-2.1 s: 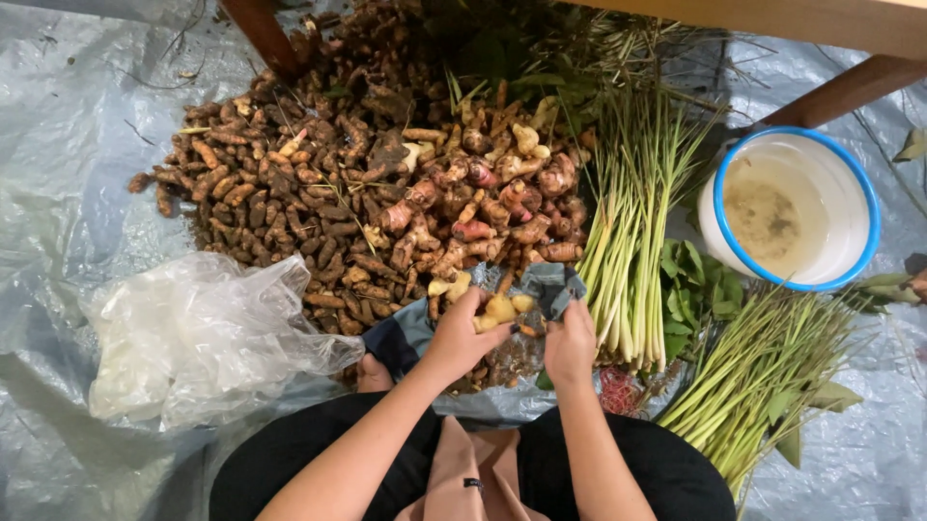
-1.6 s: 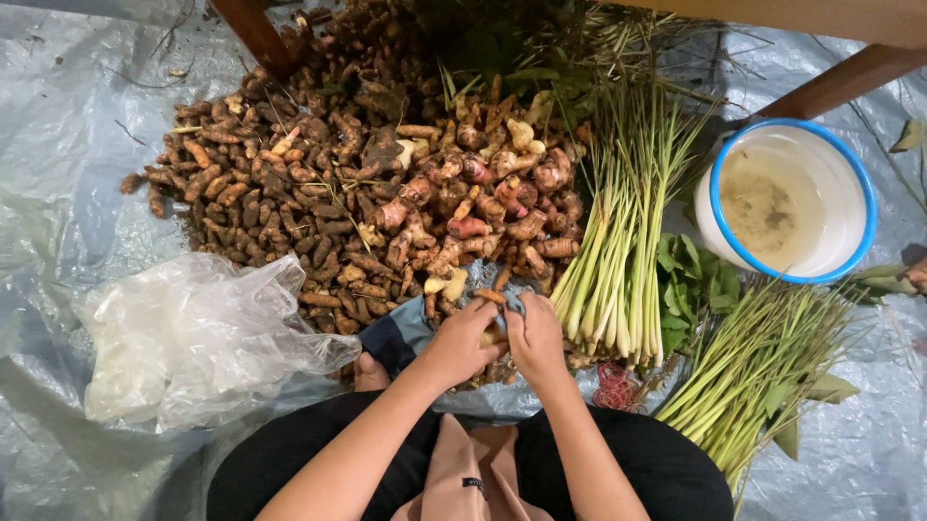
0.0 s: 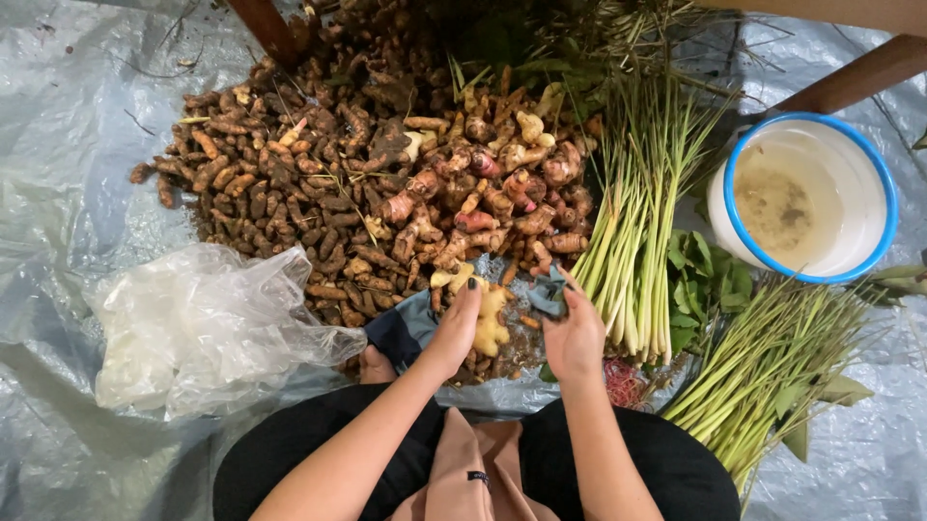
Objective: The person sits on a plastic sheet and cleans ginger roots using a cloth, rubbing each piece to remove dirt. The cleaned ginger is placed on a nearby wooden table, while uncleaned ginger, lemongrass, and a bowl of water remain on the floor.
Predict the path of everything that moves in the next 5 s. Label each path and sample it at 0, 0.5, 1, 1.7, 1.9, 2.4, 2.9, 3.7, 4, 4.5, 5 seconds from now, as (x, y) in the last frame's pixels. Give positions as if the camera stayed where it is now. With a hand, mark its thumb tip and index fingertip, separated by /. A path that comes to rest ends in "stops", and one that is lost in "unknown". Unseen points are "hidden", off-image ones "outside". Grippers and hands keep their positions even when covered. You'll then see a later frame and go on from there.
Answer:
small grey-blue cloth: (546, 294) (505, 308) (531, 297) (525, 298) (516, 296) (515, 299) (513, 302) outside outside (647, 248) (645, 375)
large knobby yellow ginger root: (490, 318) (473, 300) (482, 310) (502, 328) (480, 313) (485, 301) (478, 290) outside outside outside hidden
left hand: (477, 280)/(470, 281) (475, 293)/(480, 282) (463, 283)/(457, 278) (493, 292)/(490, 294) (460, 275)/(461, 281) (472, 279)/(482, 283) (447, 261)/(461, 258) (485, 259)/(510, 274) (486, 261)/(509, 276) (458, 251)/(467, 253) (433, 240)/(438, 250)
right hand: (566, 293)/(552, 269) (505, 316)/(498, 301) (532, 293)/(524, 278) (530, 295)/(517, 302) (525, 295)/(515, 291) (479, 322)/(494, 338) (508, 305)/(504, 290) outside outside (650, 258)/(663, 231) (653, 376)/(662, 355)

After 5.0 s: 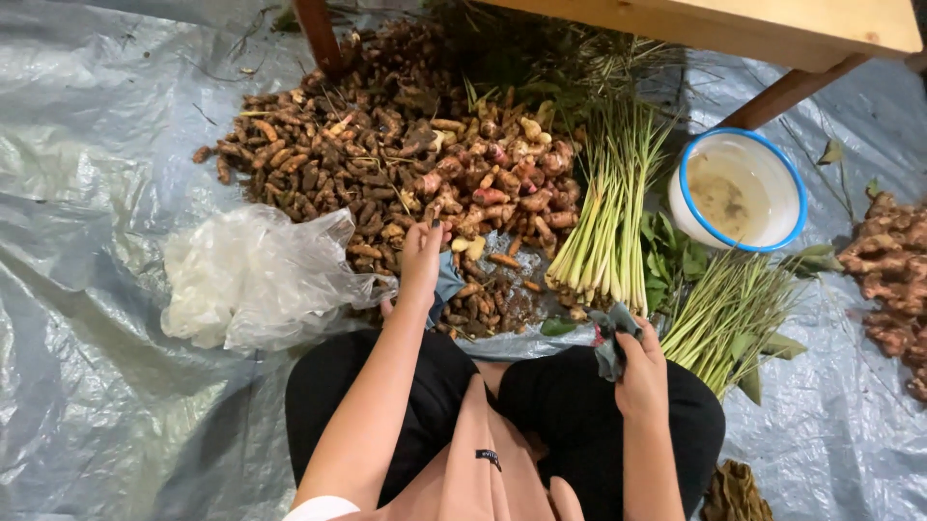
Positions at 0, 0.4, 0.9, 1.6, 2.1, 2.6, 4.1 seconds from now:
small grey-blue cloth: (613, 336) (617, 368) (617, 356) (606, 315) (551, 257) (538, 270) (560, 277)
smaller pale yellow ginger root: (468, 247) (468, 247) (468, 247) (483, 246) (540, 267) (553, 271) (547, 281)
left hand: (439, 223)/(442, 234) (443, 253)/(448, 253) (435, 250)/(423, 234) (454, 259)/(441, 256) (510, 284)/(505, 273) (531, 290)/(520, 280) (520, 275)/(523, 284)
right hand: (619, 335)/(625, 318) (634, 348)/(626, 347) (633, 337)/(620, 331) (611, 328)/(612, 300) (526, 285)/(518, 261) (545, 267)/(540, 272) (543, 274)/(541, 266)

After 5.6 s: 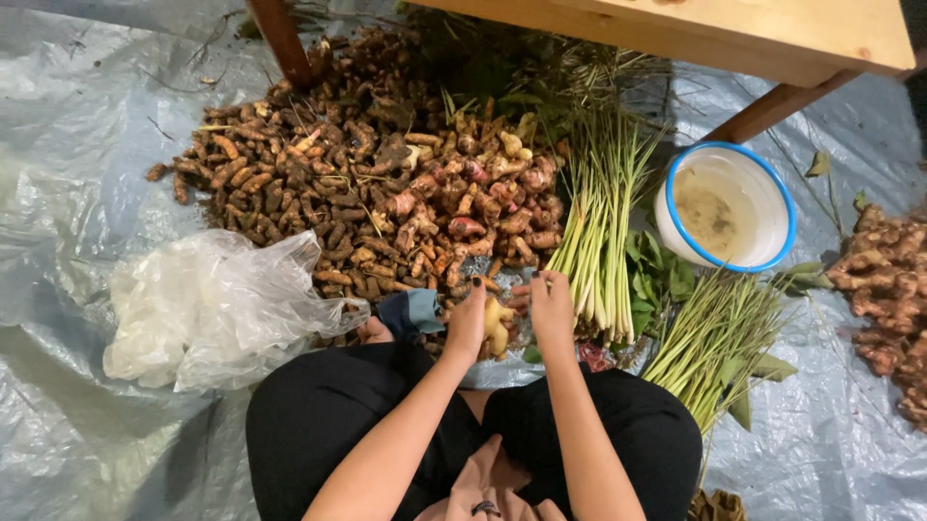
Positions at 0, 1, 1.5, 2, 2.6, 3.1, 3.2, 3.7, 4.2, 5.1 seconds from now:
small grey-blue cloth: (539, 289) (490, 310) (488, 321) (497, 308) (507, 294) (535, 297) (503, 290) (538, 309) (506, 341) (562, 289)
smaller pale yellow ginger root: (495, 324) (472, 300) (479, 307) (468, 307) (485, 309) (499, 311) (494, 322) (489, 299) (479, 305) (523, 310)
left hand: (480, 280)/(492, 300) (457, 278)/(464, 284) (473, 281)/(485, 293) (449, 269)/(457, 282) (491, 302)/(493, 308) (492, 294)/(500, 303) (491, 295)/(500, 303) (478, 285)/(494, 286) (469, 286)/(484, 287) (512, 315)/(510, 315)
right hand: (530, 278)/(526, 275) (479, 316)/(489, 300) (475, 326)/(493, 308) (500, 337)/(490, 329) (500, 294)/(510, 309) (550, 283)/(548, 275) (511, 299)/(509, 277) (542, 308)/(533, 298) (511, 330)/(500, 327) (562, 291)/(551, 291)

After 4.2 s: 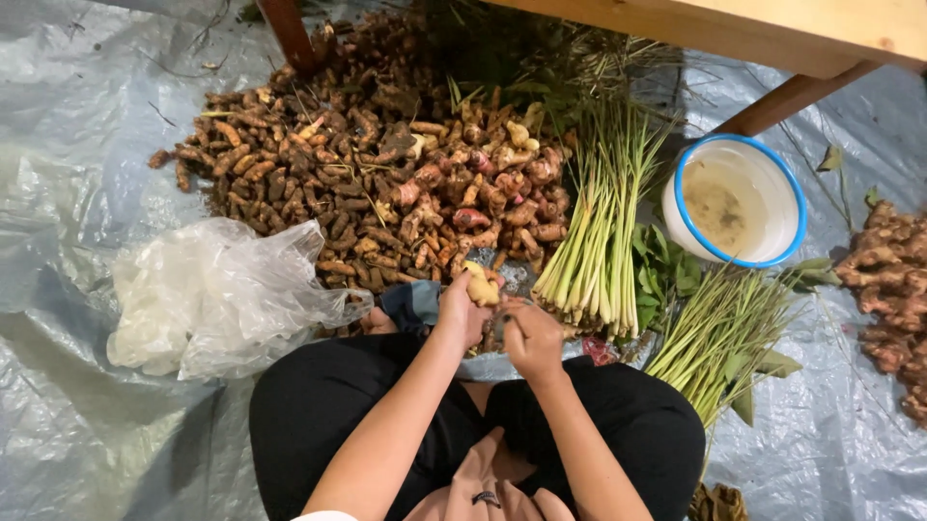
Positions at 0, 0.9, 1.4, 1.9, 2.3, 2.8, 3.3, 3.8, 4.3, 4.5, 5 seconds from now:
small grey-blue cloth: (507, 321) (565, 270) (527, 296) (506, 274) (502, 282) (498, 293) (492, 305) (547, 302) (523, 242) (540, 246) (505, 269)
smaller pale yellow ginger root: (481, 287) (525, 292) (496, 273) (508, 294) (500, 289) (477, 271) (474, 285) (468, 276) (497, 287) stops
left hand: (471, 267)/(486, 269) (514, 296)/(512, 296) (488, 267)/(486, 272) (499, 281)/(502, 290) (485, 280)/(484, 269) (498, 277)/(489, 264) (462, 267)/(483, 253) (486, 271)/(502, 256) (492, 277)/(506, 279) (494, 272)/(500, 273) (491, 273)/(490, 266)
right hand: (512, 310)/(501, 307) (564, 271)/(553, 271) (522, 290)/(511, 282) (518, 263)/(516, 271) (499, 285)/(487, 284) (495, 294)/(491, 285) (484, 306)/(483, 290) (548, 312)/(542, 309) (529, 259)/(521, 256) (552, 253)/(548, 244) (511, 269)/(511, 267)

